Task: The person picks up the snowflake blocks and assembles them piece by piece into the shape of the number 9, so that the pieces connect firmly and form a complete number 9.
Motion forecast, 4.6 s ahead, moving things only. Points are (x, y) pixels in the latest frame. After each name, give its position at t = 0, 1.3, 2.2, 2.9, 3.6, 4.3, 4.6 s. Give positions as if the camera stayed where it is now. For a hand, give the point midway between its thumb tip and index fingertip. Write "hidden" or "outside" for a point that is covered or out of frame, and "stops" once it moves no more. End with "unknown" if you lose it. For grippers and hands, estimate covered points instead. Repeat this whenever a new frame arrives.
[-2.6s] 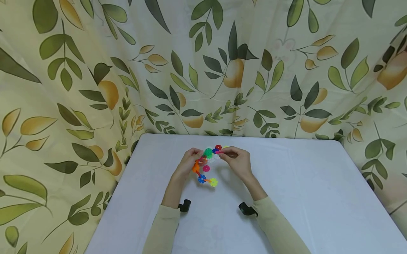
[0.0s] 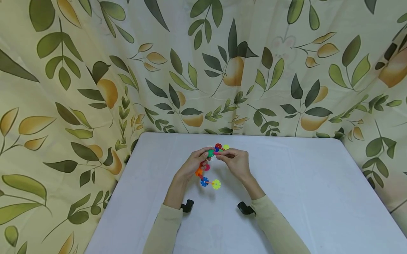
pink snowflake block: (218, 154) (209, 152) (210, 154) (210, 155) hidden hidden hidden
pink snowflake block: (207, 167) (207, 168) (217, 152) (216, 155) (215, 156) (211, 155) (209, 156)
left hand: (219, 151) (210, 152) (215, 153) (216, 155) stops
right hand: (225, 155) (214, 168) (226, 151) (225, 152) (224, 153) (226, 149) (225, 153)

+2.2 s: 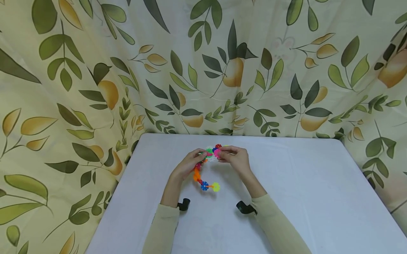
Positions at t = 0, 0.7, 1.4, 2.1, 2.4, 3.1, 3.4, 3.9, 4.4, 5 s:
pink snowflake block: (217, 152) (216, 155) (216, 157) (211, 155) stops

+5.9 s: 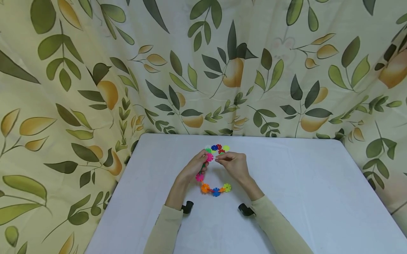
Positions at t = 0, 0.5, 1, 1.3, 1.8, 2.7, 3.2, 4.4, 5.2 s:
pink snowflake block: (210, 157) (210, 157) (210, 158) (211, 159) (209, 157) (210, 158) (211, 159) (200, 156) (201, 156)
white snowflake block: (216, 157) (215, 158) (216, 159) (217, 159) (214, 157) (215, 158) (216, 158) (205, 159) (207, 159)

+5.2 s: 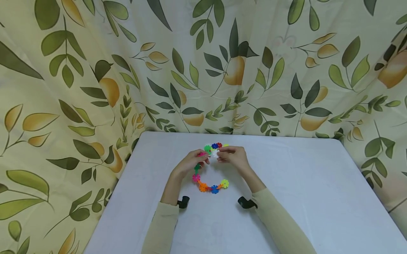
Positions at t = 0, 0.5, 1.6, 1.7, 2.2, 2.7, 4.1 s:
white snowflake block: (216, 154) (215, 155) (214, 156) (214, 156) (214, 155) (213, 156) (204, 156)
right hand: (225, 151) (226, 152) (225, 154) (224, 154) (224, 156) (224, 157) (215, 156)

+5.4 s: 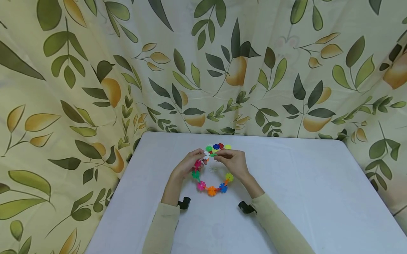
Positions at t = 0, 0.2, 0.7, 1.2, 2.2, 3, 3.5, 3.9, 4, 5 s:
pink snowflake block: (198, 164) (198, 165) (201, 167) (200, 167) (199, 168) (198, 168) (199, 169) (199, 169) (199, 170) (190, 169)
white snowflake block: hidden (214, 168) (214, 168) (214, 168) (212, 168) (215, 158) (215, 159) (214, 160) (213, 160) (206, 157)
right hand: (222, 156) (223, 156) (223, 158) (224, 156) (220, 167) (225, 153) (226, 154) (225, 156) (224, 157) (218, 157)

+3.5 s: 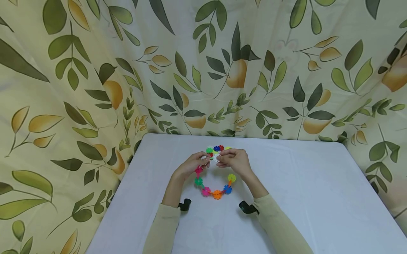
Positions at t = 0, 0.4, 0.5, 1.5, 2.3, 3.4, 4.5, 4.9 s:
multicolored snowflake block chain: (206, 191) (207, 193) (208, 192) (201, 191) (196, 192) (205, 193) stops
pink snowflake block: (199, 170) (200, 171) (199, 171) (191, 171) (186, 172) (192, 174) stops
white snowflake block: (215, 160) (214, 161) (214, 161) (207, 159) (203, 159) (208, 159) stops
left hand: (217, 159) (218, 160) (217, 160) (211, 159) (207, 160) (213, 159) stops
right hand: (226, 156) (225, 157) (224, 158) (218, 158) (216, 161) (223, 160) (222, 163) (220, 163)

